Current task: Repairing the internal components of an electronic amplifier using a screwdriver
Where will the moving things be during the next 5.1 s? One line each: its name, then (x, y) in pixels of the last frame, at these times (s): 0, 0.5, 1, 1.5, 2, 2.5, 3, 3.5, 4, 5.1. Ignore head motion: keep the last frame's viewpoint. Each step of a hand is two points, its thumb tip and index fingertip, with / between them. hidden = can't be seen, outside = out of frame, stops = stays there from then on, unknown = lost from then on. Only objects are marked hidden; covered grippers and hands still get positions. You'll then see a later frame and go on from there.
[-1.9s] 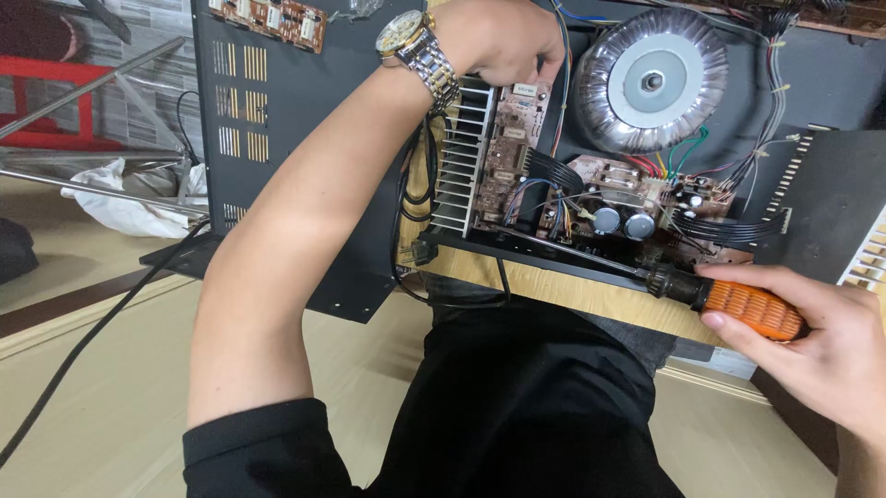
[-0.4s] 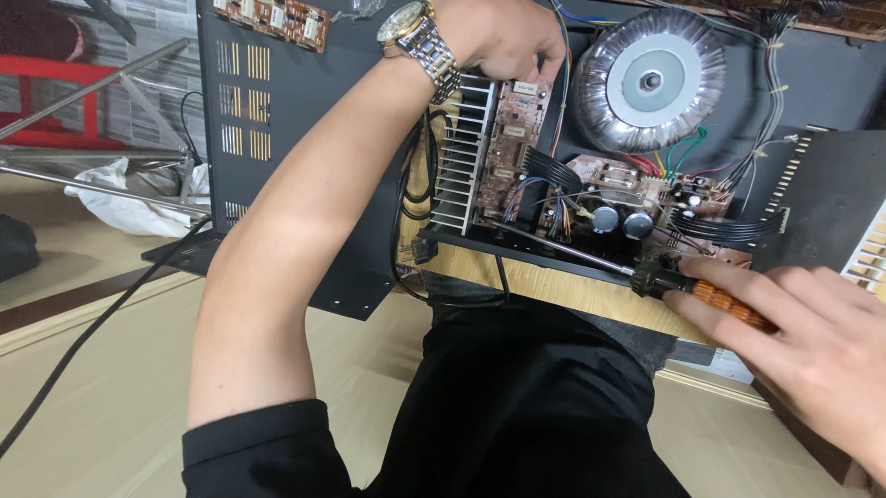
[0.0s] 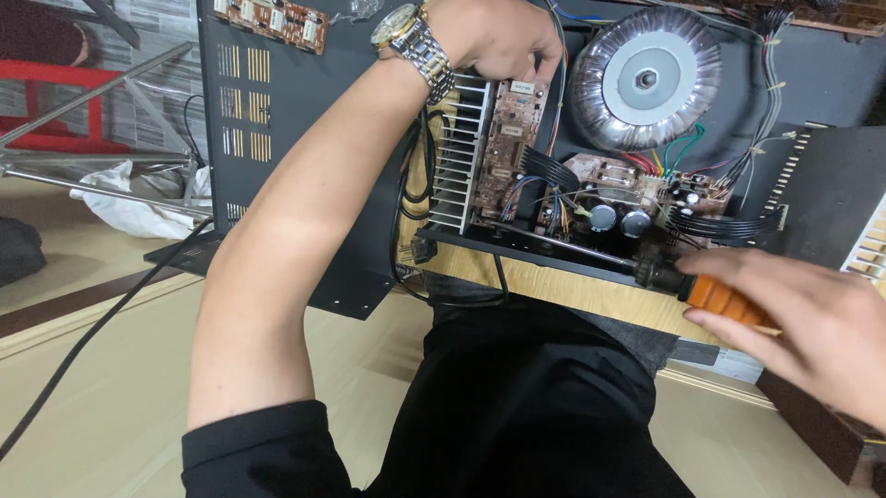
orange-handled screwdriver: (664, 275) (667, 265) (668, 260) (663, 250) (661, 253) (661, 253) (660, 255) (658, 261) (654, 266) (644, 271)
left hand: (525, 72)/(533, 84) (524, 74)/(535, 82) (517, 68)/(532, 84) (513, 73)/(537, 92) (516, 72)/(533, 90) (514, 110)/(536, 104) (518, 108)/(539, 93) (496, 94)/(512, 88) (516, 84)/(519, 84) (508, 81)/(515, 80)
right hand: (695, 325)/(683, 269) (691, 309)/(712, 243) (683, 302)/(695, 239) (687, 267)/(679, 241) (673, 275)/(688, 235) (675, 274)/(671, 230) (678, 286)/(671, 242) (665, 286)/(667, 234) (664, 293)/(664, 245) (709, 277)/(658, 273)

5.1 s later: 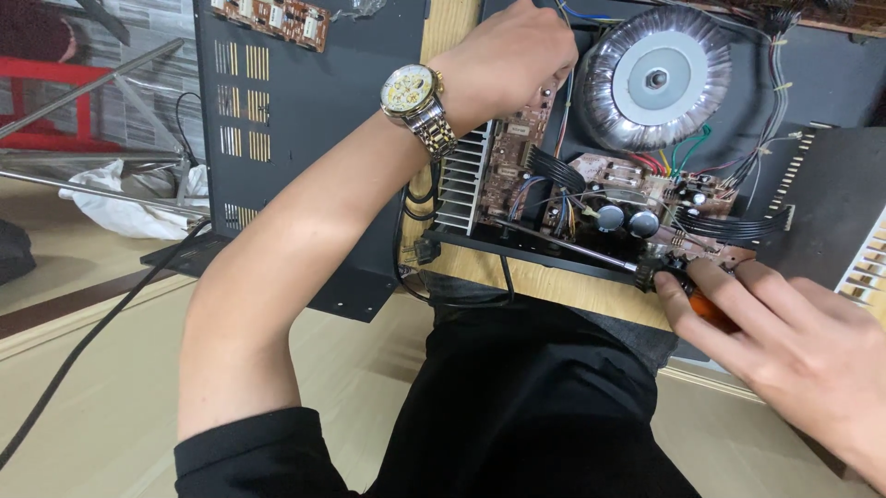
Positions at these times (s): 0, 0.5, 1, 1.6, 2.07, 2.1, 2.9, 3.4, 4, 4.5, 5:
orange-handled screwdriver: (656, 275) (674, 254) (676, 267) (671, 269) (665, 278) (666, 278) (671, 264) (668, 257) (675, 249) (680, 244) (672, 249)
left hand: (514, 83)/(523, 81) (525, 64)/(542, 72) (516, 70)/(532, 86) (487, 71)/(525, 92) (490, 83)/(546, 85) (489, 87)/(546, 85) (510, 97)/(554, 82) (508, 108)/(552, 74) (499, 98)/(536, 100) (497, 97)/(546, 87) (491, 103)/(548, 85)
right hand: (722, 282)/(670, 277) (690, 285)/(689, 235) (704, 283)/(690, 252) (673, 301)/(687, 256) (668, 309)/(686, 264) (668, 310)/(686, 265) (679, 298)/(690, 258) (678, 306)/(710, 238) (711, 290)/(757, 221) (732, 264)/(737, 233) (741, 269)/(741, 233)

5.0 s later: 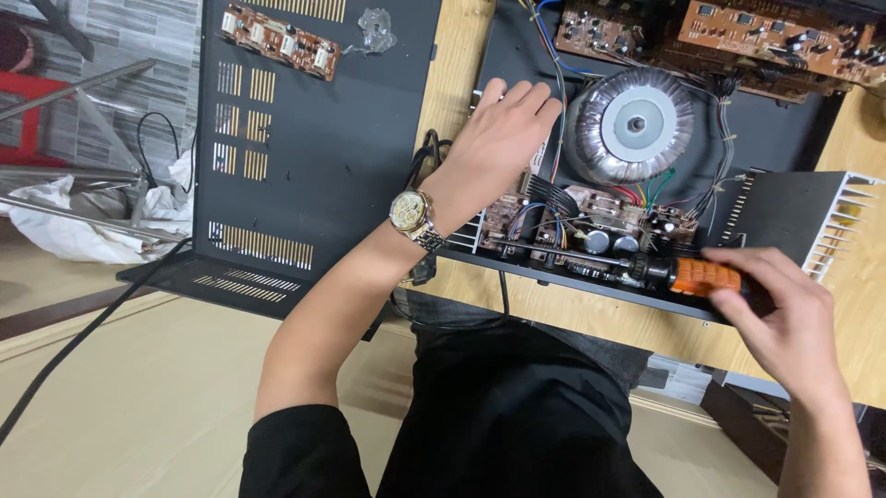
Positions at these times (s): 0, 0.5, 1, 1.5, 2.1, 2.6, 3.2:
orange-handled screwdriver: (652, 270) (652, 273) (652, 271) (651, 275) (648, 268) (649, 264) (646, 253)
left hand: (494, 136)/(546, 124) (518, 128)/(547, 122) (523, 125)/(544, 129) (511, 131)/(553, 118) (526, 140)/(555, 122) (536, 131)/(549, 129) (538, 140)/(555, 127)
right hand: (712, 287)/(709, 256) (726, 274)/(708, 269) (732, 276)/(720, 277) (717, 286)/(718, 274) (716, 281)/(711, 273) (709, 293)/(722, 264) (701, 289)/(722, 247)

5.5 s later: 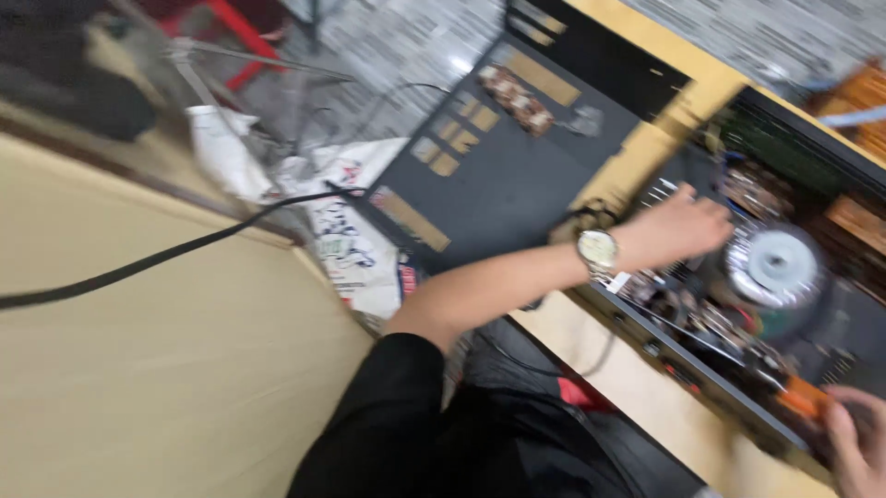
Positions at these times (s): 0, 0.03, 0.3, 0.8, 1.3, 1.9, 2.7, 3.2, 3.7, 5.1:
orange-handled screwdriver: (768, 376) (765, 379) (761, 385) (759, 384) (755, 375) (751, 386) (748, 387) (748, 388) (750, 385) (741, 399)
left hand: (704, 238)/(711, 239) (706, 237)/(707, 241) (701, 240)/(713, 233) (703, 234)/(709, 234) (694, 239)/(703, 239) (686, 239)/(699, 239) (694, 226)/(699, 233) (696, 224)/(705, 232) (702, 223)/(708, 232) (683, 231)/(708, 228)
right hand: (835, 408)/(824, 400) (835, 408)/(824, 400) (827, 415)/(816, 402) (812, 421)/(811, 404) (806, 427)/(827, 399) (813, 424)/(809, 407) (797, 432)/(814, 402) (796, 435)/(819, 406) (794, 431)/(820, 406) (812, 435)/(797, 419)

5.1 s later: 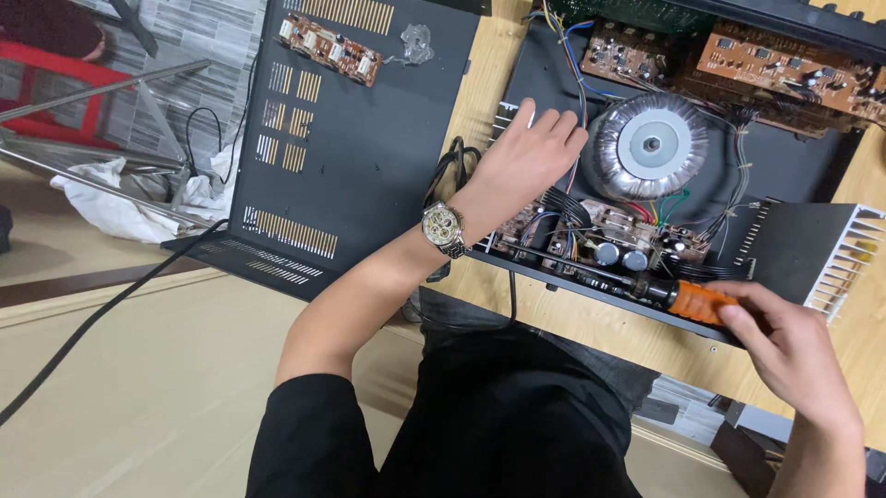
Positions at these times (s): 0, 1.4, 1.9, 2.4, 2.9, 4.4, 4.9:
left hand: (551, 139)/(574, 127) (550, 137)/(566, 137) (550, 139)/(568, 136) (550, 136)/(566, 140) stops
right hand: (723, 309)/(711, 294) (718, 318)/(707, 273) (706, 332)/(706, 278) (711, 328)/(710, 274) (703, 337)/(721, 282) (704, 319)/(712, 284) (708, 314)/(714, 283)

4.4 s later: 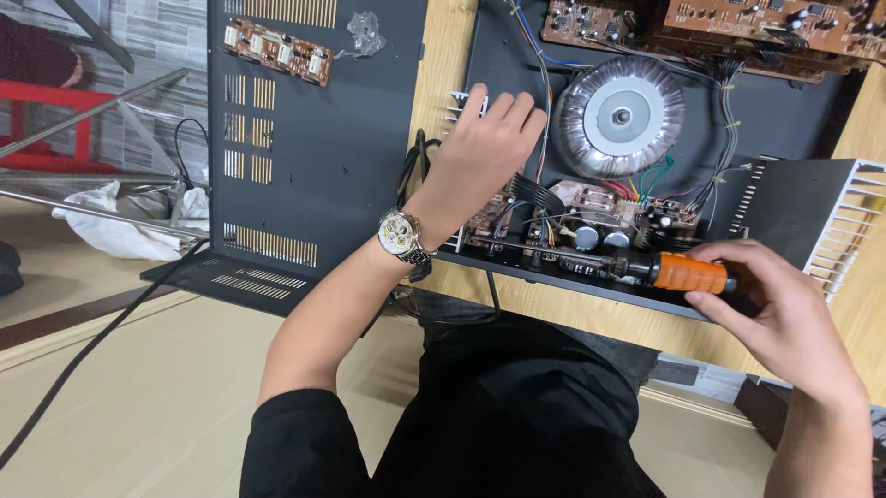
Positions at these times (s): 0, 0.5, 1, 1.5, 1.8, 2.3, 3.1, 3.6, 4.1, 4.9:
orange-handled screwdriver: (635, 267) (634, 265) (635, 266) (649, 264) (655, 251) (655, 252) (638, 262) stops
left hand: (514, 117)/(521, 127) (511, 119)/(524, 125) (509, 118)/(525, 125) (520, 129)/(537, 115) (524, 123)/(538, 117) (524, 118)/(538, 113) (515, 124)/(532, 117) stops
right hand: (692, 298)/(699, 259) (696, 293)/(701, 258) (698, 283)/(696, 268) (715, 269)/(706, 256) (709, 282)/(720, 240) (720, 264)/(712, 248) (703, 286)/(701, 257) (696, 291)/(699, 259) (701, 280)/(701, 261) (687, 296)/(699, 255)

